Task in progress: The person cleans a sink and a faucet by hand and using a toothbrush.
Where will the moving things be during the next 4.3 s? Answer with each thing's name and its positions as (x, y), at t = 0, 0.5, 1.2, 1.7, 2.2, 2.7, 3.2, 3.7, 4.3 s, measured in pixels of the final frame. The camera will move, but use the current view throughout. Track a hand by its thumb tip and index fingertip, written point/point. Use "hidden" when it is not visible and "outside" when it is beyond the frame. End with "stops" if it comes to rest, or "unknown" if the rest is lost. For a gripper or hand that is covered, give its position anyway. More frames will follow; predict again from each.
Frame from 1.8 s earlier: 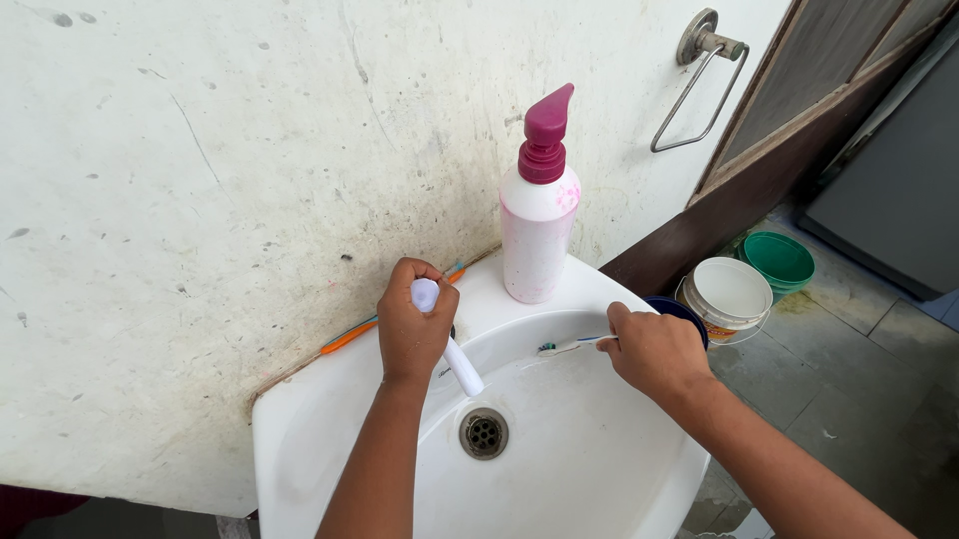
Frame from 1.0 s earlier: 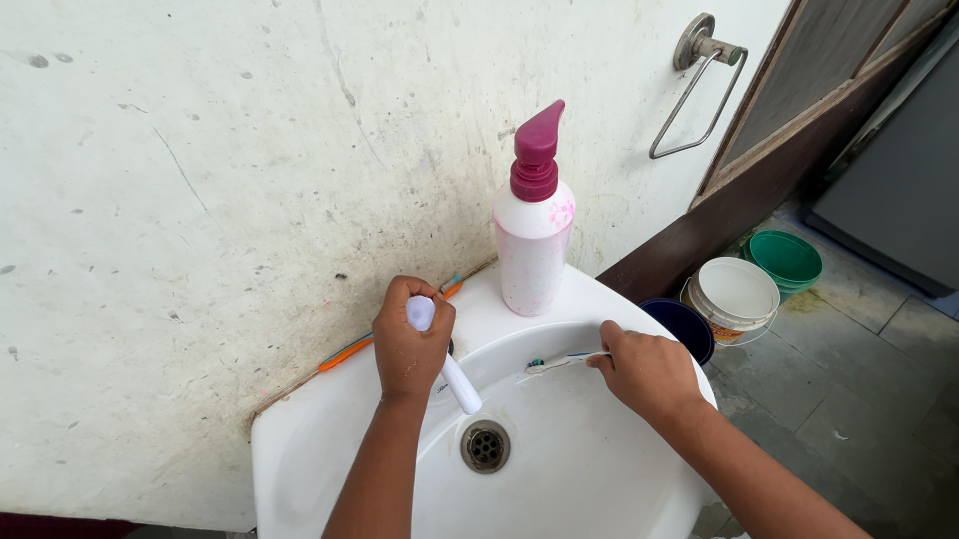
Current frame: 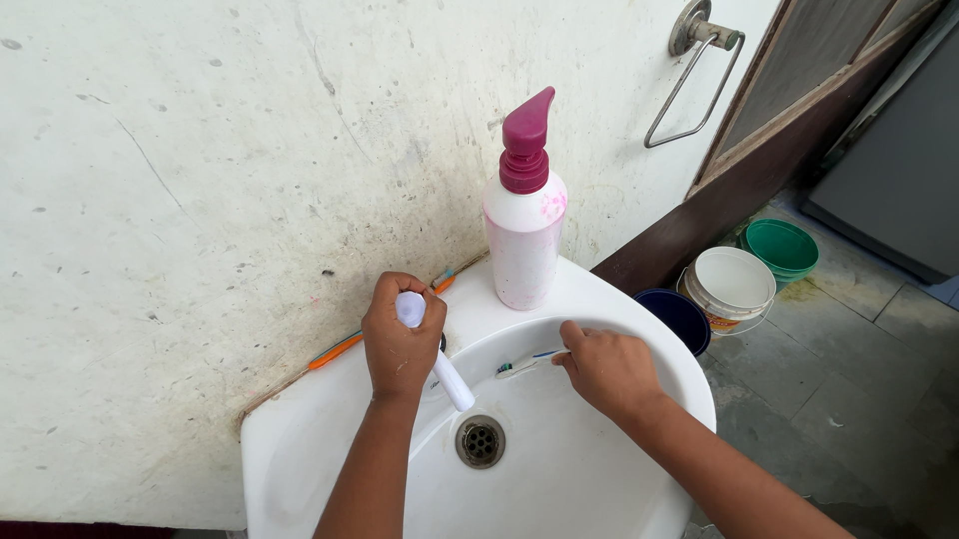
white and blue toothbrush: (548, 355) (518, 373) (530, 364) (557, 355) (583, 348) (632, 327) (636, 333) stops
right hand: (558, 357)/(579, 349) (531, 375)/(551, 361) (540, 367)/(561, 357) (566, 360)/(588, 348) (596, 341)/(609, 342) (646, 325)/(663, 316) (652, 329)/(664, 330) (642, 336)/(665, 339) (650, 340)/(673, 336)

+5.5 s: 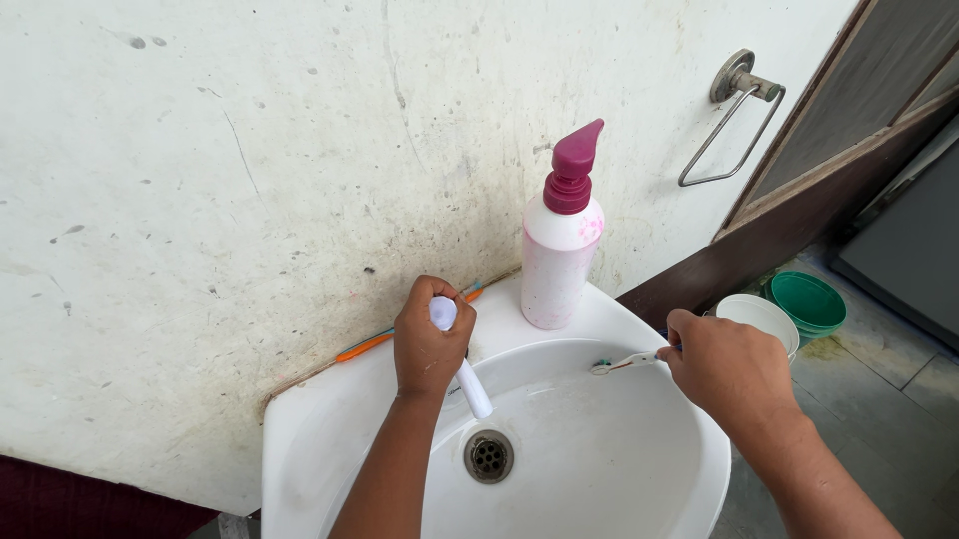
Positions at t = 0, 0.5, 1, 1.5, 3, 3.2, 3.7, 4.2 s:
white and blue toothbrush: (650, 356) (633, 366) (616, 366) (618, 360) (656, 352) (620, 365) (647, 365) (666, 362)
right hand: (661, 356)/(682, 355) (640, 367)/(663, 364) (625, 367)/(649, 364) (626, 360)/(650, 357) (671, 361)/(700, 362) (631, 366)/(654, 360) (656, 372)/(684, 370) (682, 369)/(710, 363)

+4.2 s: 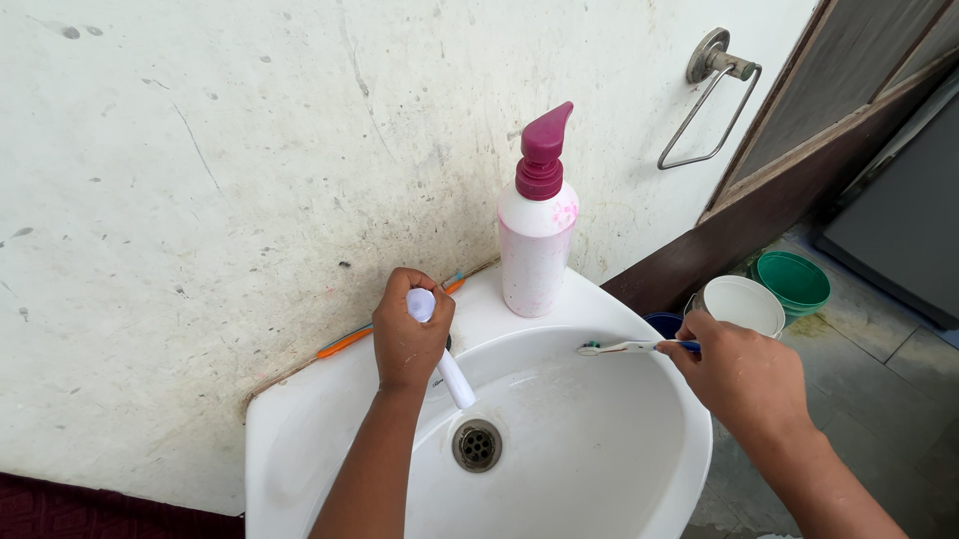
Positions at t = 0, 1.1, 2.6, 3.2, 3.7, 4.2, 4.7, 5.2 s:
white and blue toothbrush: (647, 346) (661, 347) (653, 356) (673, 362) (682, 366) (685, 373) (680, 357) (660, 366)
right hand: (662, 351)/(691, 344) (696, 363)/(713, 355) (683, 371)/(699, 375) (706, 384)/(731, 392) (719, 389)/(744, 396) (719, 394)/(747, 398) (711, 383)/(730, 378) (719, 401)/(668, 354)

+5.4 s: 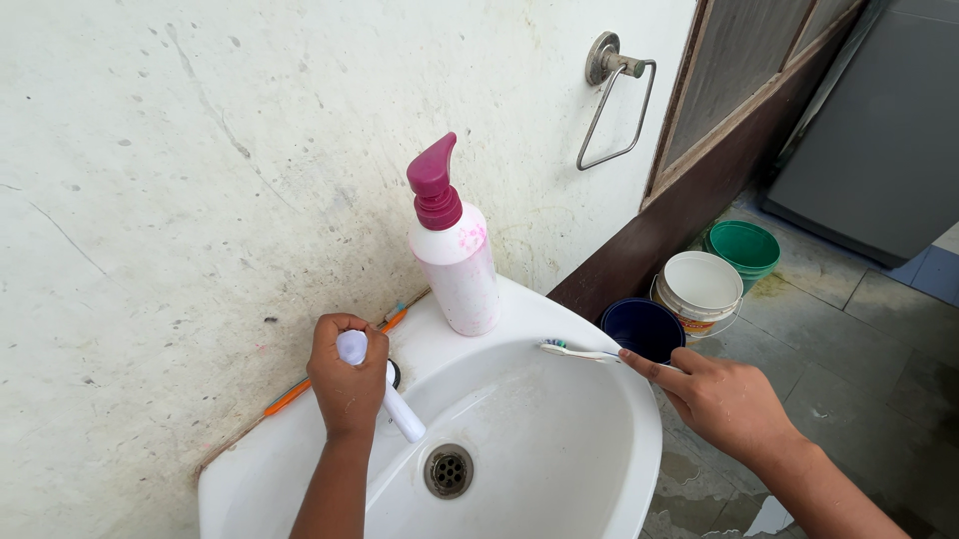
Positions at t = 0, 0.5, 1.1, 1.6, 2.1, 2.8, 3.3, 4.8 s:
white and blue toothbrush: (611, 356) (617, 363) (632, 367) (613, 385) (613, 394) (626, 390) (616, 374) (612, 341)
left hand: (374, 330)/(363, 329) (374, 331)/(363, 330) (373, 331)/(361, 329) (374, 329)/(360, 326) (374, 330)/(359, 330) (375, 329)/(361, 329) (367, 329)/(353, 329) (355, 339)/(344, 342)
right hand: (668, 382)/(619, 346) (659, 391)/(628, 350) (672, 423)/(649, 359) (639, 455)/(630, 388) (631, 472)/(633, 401) (652, 473)/(645, 396) (636, 438)/(627, 381) (649, 358)/(611, 333)

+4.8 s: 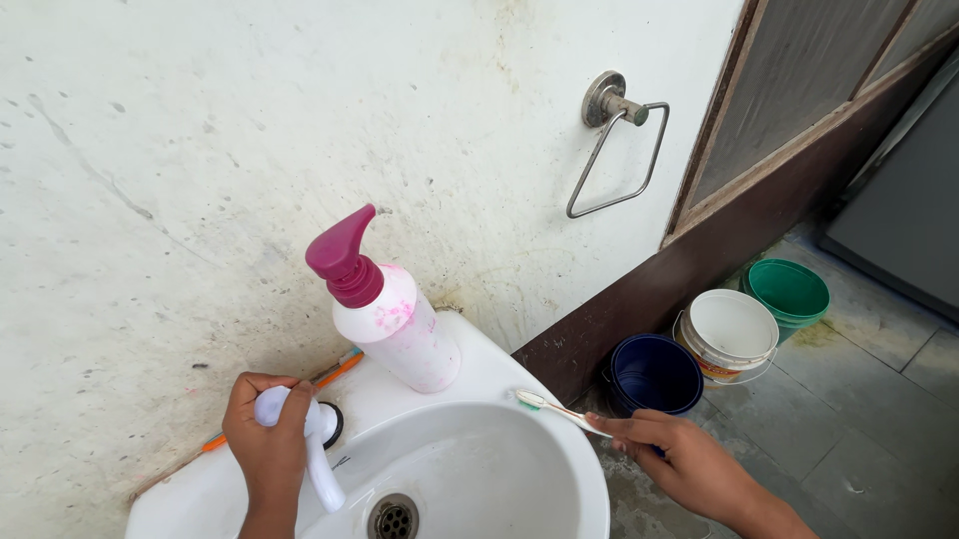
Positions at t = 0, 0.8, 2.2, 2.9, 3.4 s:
white and blue toothbrush: (586, 424) (538, 440) (628, 425) outside outside
left hand: (307, 389)/(294, 391) (284, 451)/(167, 454) outside outside outside
right hand: (623, 451)/(586, 413) (560, 466)/(528, 432) (650, 444)/(611, 413) (572, 521)/(561, 517) outside

